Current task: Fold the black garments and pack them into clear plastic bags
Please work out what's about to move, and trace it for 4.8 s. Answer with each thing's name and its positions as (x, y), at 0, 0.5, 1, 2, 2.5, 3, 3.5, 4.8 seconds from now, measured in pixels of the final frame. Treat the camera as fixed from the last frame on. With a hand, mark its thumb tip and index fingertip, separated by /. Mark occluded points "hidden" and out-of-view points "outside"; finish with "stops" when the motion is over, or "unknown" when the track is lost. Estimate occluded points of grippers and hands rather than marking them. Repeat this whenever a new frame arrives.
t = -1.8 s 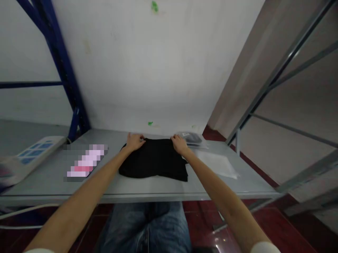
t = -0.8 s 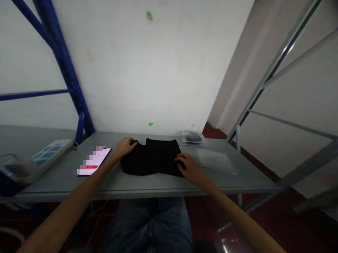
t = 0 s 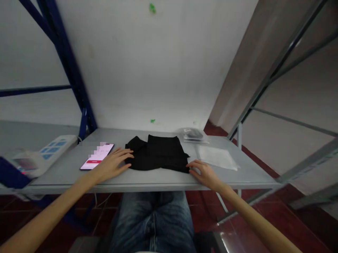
left hand: (130, 164)/(134, 160) (129, 159)/(130, 159) (132, 146)/(127, 142) (128, 151)/(123, 149) (124, 147)/(124, 148) (128, 140)/(124, 137) (147, 133)/(145, 131) (147, 155)/(153, 152)
right hand: (191, 170)/(186, 167) (193, 163)/(188, 163) (186, 146)/(183, 143) (142, 152)/(146, 143) (140, 152)/(146, 143) (135, 158)/(147, 143) (137, 157)/(150, 142) (154, 158)/(159, 147)

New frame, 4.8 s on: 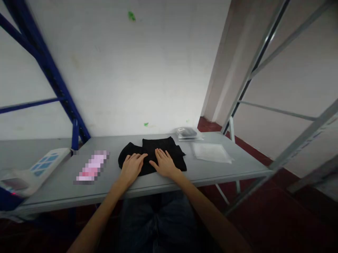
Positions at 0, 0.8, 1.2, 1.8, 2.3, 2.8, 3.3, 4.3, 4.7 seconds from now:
translucent white sheet: (211, 152) (211, 152) (211, 152) (211, 152) (211, 152) (213, 152) (180, 149) (151, 153) (163, 149)
left hand: (142, 160)/(148, 156) (164, 160)/(160, 152) (165, 159)/(164, 151) (155, 158)/(156, 150) (156, 159)/(155, 153) (155, 161)/(153, 153) (158, 162)/(157, 152) (155, 164)/(159, 162) (145, 159)/(146, 157)
right hand: (150, 162)/(155, 150) (174, 149)/(177, 152) (176, 149)/(179, 147) (167, 149)/(168, 146) (177, 152)/(176, 148) (200, 159)/(197, 152) (171, 156)/(165, 153) (164, 161)/(159, 161) (184, 149)/(179, 149)

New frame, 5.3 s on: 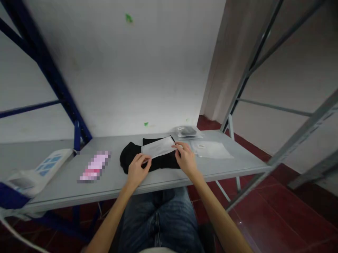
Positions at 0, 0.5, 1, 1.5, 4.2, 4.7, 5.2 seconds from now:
translucent white sheet: (158, 148) (153, 147) (149, 144) (143, 139) (147, 150) stops
left hand: (150, 159)/(151, 160) (147, 158)/(147, 160) (145, 150)/(145, 150) (143, 152)/(145, 149) (155, 159)/(161, 150) (155, 158)/(159, 151) (151, 158)/(151, 150)
right hand: (177, 150)/(170, 148) (159, 160)/(154, 158) (149, 150)/(151, 150) (149, 148)/(147, 146) (155, 148)/(156, 142) unknown

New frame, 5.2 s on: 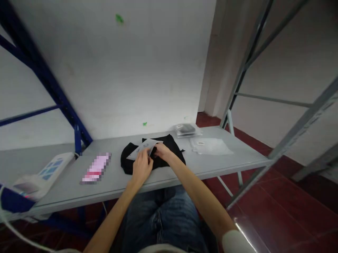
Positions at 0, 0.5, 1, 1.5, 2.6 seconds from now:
translucent white sheet: (144, 148) (153, 149) stops
left hand: (150, 158)/(150, 150) (148, 156)/(152, 152) (149, 155)/(149, 152) (137, 152)/(135, 150) (140, 153)/(138, 151)
right hand: (150, 144)/(149, 144) (163, 151)/(164, 147) (161, 152)/(160, 152) (144, 161)/(142, 156) (143, 157)/(141, 154)

